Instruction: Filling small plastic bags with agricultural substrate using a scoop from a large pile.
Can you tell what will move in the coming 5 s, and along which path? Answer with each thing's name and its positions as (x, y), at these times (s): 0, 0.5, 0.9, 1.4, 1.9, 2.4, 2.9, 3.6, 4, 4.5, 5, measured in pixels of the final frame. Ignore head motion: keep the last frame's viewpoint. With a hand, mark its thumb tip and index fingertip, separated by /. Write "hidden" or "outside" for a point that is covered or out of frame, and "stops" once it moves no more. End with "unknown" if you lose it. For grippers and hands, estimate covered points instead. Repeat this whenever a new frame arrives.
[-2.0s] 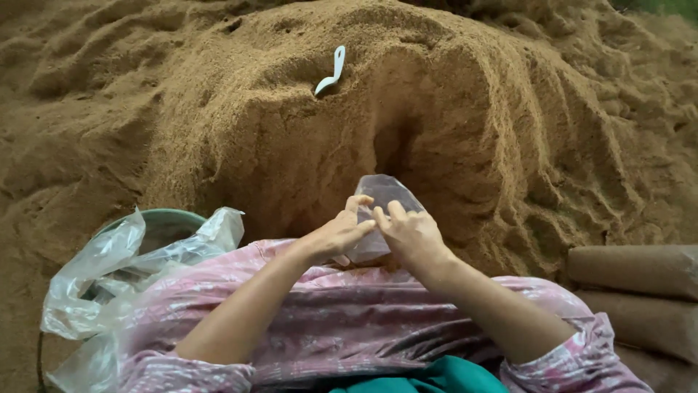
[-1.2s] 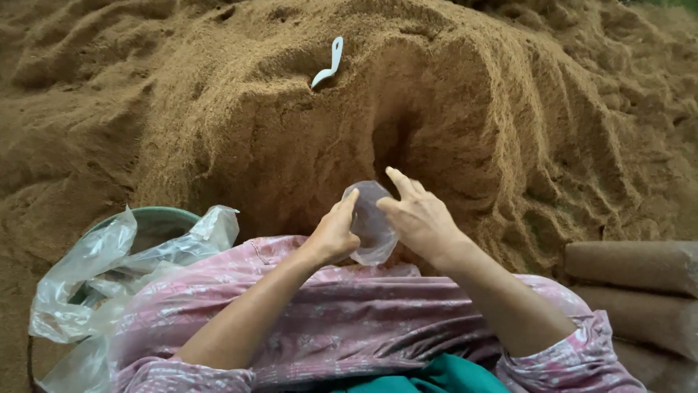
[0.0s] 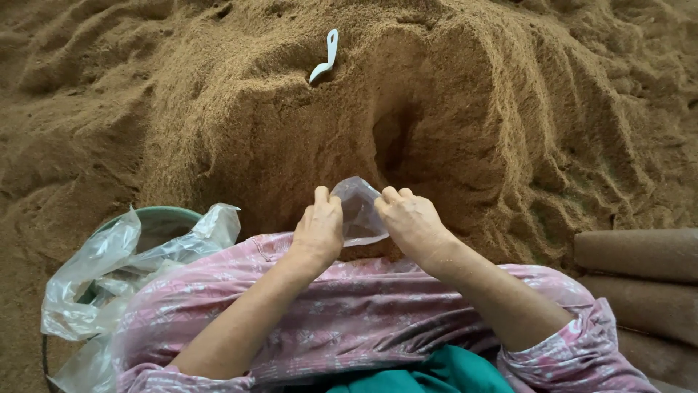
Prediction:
small clear plastic bag: (359, 213) (363, 213) (366, 211) (357, 225) (361, 226) (362, 234) (365, 229) (356, 232) (350, 236) (364, 232) (356, 226)
white plastic scoop: (326, 61) (326, 61) (326, 61) (326, 61) (343, 69) (386, 170) (410, 249) (418, 212) (405, 194) (396, 168) (395, 150)
left hand: (331, 231)/(331, 215) (333, 231)/(343, 200) (338, 235)/(341, 193) (344, 196)/(343, 207) (339, 226)/(348, 203) (335, 238)/(349, 197) (335, 236)/(352, 196) (339, 220)/(353, 193) (352, 213)/(354, 191) (353, 247)/(366, 190) (342, 220)/(344, 184)
right hand: (394, 210)/(389, 212) (403, 209)/(391, 206) (391, 207)/(381, 200) (345, 67)/(309, 50) (371, 69)/(372, 72) (399, 172)/(403, 176) (425, 238)/(428, 240) (435, 211)/(436, 216) (412, 196)/(414, 203) (401, 172)/(396, 169) (403, 158)/(404, 158)

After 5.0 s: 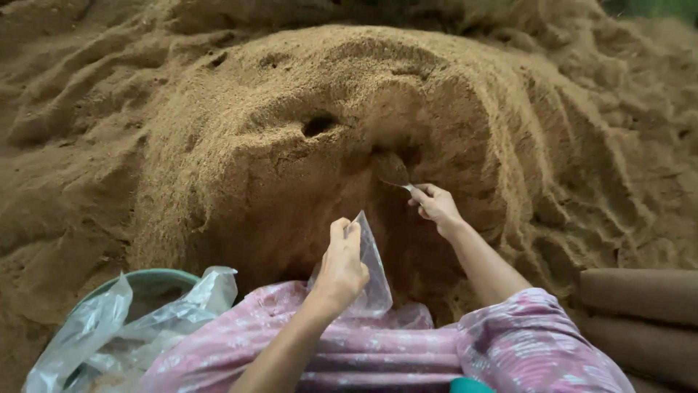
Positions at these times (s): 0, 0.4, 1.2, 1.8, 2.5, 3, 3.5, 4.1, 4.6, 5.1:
small clear plastic bag: (371, 273) (372, 271) (365, 265) (400, 252) (377, 270) (375, 262) (379, 264) (379, 268) (378, 258) (374, 265)
white plastic scoop: (404, 182) (410, 196) (418, 246) (413, 226) (383, 257) (443, 192) (413, 220) (403, 187) (412, 178) (416, 239)
left hand: (356, 267)/(356, 228) (386, 256)/(360, 216) (384, 252)/(376, 218) (383, 270)/(382, 220) (347, 279)/(355, 252) (337, 276)/(347, 259) (346, 292)/(356, 251) (348, 295)/(358, 251) (347, 272)/(354, 232) (345, 271)/(356, 230)
right hand: (412, 191)/(413, 189) (430, 205)/(425, 201) (437, 255)/(437, 248) (441, 237)/(436, 241) (414, 270)/(409, 271) (483, 204)/(476, 193) (428, 226)/(427, 229) (411, 196)/(412, 189) (428, 191)/(426, 184) (449, 246)/(441, 238)

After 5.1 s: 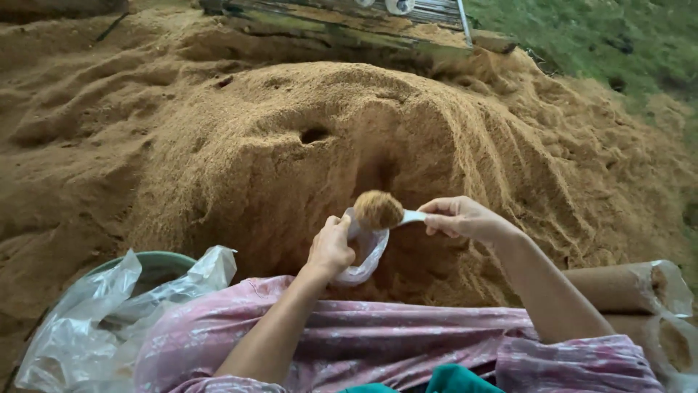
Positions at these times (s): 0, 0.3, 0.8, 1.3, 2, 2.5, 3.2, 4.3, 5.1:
white plastic scoop: (400, 216) (388, 228) (398, 186) (365, 195) (360, 218) (351, 209) (360, 203) (365, 198) (429, 233)
left hand: (339, 252)/(347, 220) (340, 247)/(346, 217) (338, 245)/(350, 219) (341, 246)/(359, 234) (336, 246)/(323, 233) (323, 233)/(328, 229) (328, 237)/(328, 231) (333, 243)/(339, 221) (336, 248)/(341, 217)
right hand: (427, 220)/(420, 217) (411, 231)/(411, 230) (421, 198)/(416, 183) (387, 213)/(391, 204) (387, 232)/(382, 226) (369, 232)/(377, 221) (381, 225)/(382, 219) (386, 221)/(386, 218) (446, 231)/(450, 229)

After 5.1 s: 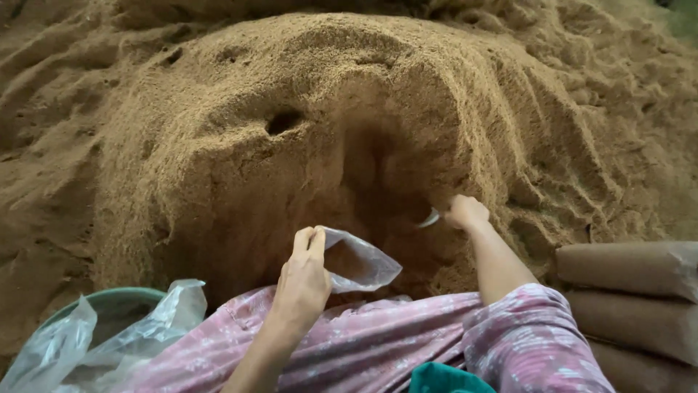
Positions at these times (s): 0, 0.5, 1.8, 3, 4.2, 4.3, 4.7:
white plastic scoop: (431, 218) (391, 246) (376, 179) (396, 211) (396, 217) (384, 219) (373, 193)
left hand: (316, 272)/(321, 232) (316, 273)/(323, 234) (321, 268)/(327, 232) (322, 248)/(334, 209) (314, 281)/(326, 239) (321, 277)/(327, 242) (324, 278)/(334, 239)
right hand: (449, 216)/(455, 212) (395, 239)/(402, 249) (380, 181)/(385, 187) (425, 221)/(419, 221) (413, 230)/(413, 221) (398, 225)/(403, 226) (376, 194)/(373, 191)

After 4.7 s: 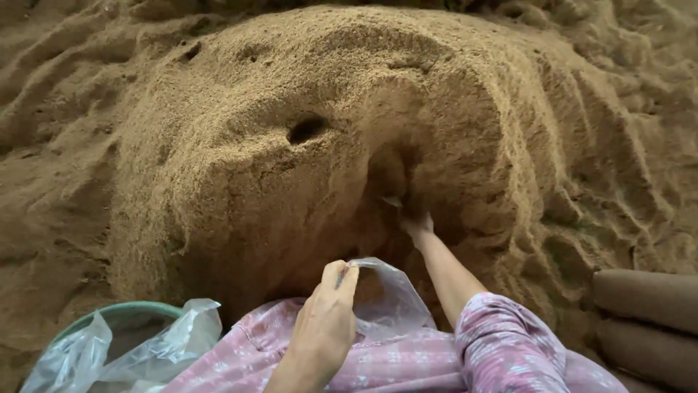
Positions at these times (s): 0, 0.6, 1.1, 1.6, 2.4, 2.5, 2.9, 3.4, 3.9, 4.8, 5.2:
white plastic scoop: (394, 202) (408, 167) (437, 221) (416, 281) (551, 248) (536, 252) (474, 235) (515, 278) (548, 231) (478, 275) (444, 251)
left hand: (342, 312)/(356, 268) (337, 298)/(348, 258) (341, 284)/(355, 241) (341, 284)/(360, 253) (337, 296)/(352, 253) (340, 298)/(353, 253) (345, 303)/(357, 257) (345, 306)/(357, 263) stops
right hand: (398, 204)/(393, 199) (417, 178)/(415, 179) (460, 239)/(452, 232) (440, 287)/(448, 288) (566, 260)/(563, 251) (553, 251)/(555, 253) (483, 221)/(486, 219) (521, 258)/(521, 257) (564, 229)/(569, 234) (505, 280)/(498, 277) (458, 253)/(452, 253)

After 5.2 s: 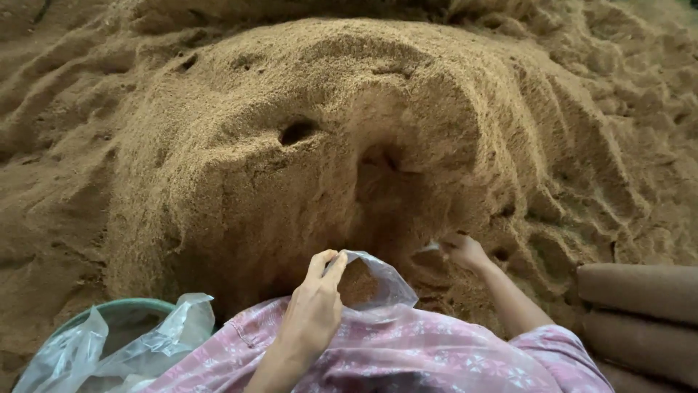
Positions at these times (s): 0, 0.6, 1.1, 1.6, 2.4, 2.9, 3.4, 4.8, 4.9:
white plastic scoop: (432, 247) (399, 187) (415, 181) (409, 258) (461, 186) (459, 233) (401, 203) (393, 267) (376, 258)
left hand: (329, 296)/(342, 256) (328, 296)/(340, 255) (335, 282)/(343, 242) (338, 280)/(349, 239) (328, 287)/(342, 252) (351, 284)/(360, 255) (354, 274)/(358, 260) (323, 277)/(323, 263) (328, 284)/(330, 275)
right hand: (445, 248)/(440, 249) (411, 193)/(408, 183) (433, 195)/(431, 186) (434, 264)/(427, 254) (501, 196)/(494, 185) (477, 234)/(478, 231) (405, 209)/(410, 203) (420, 273)/(410, 265) (417, 263)/(410, 266)

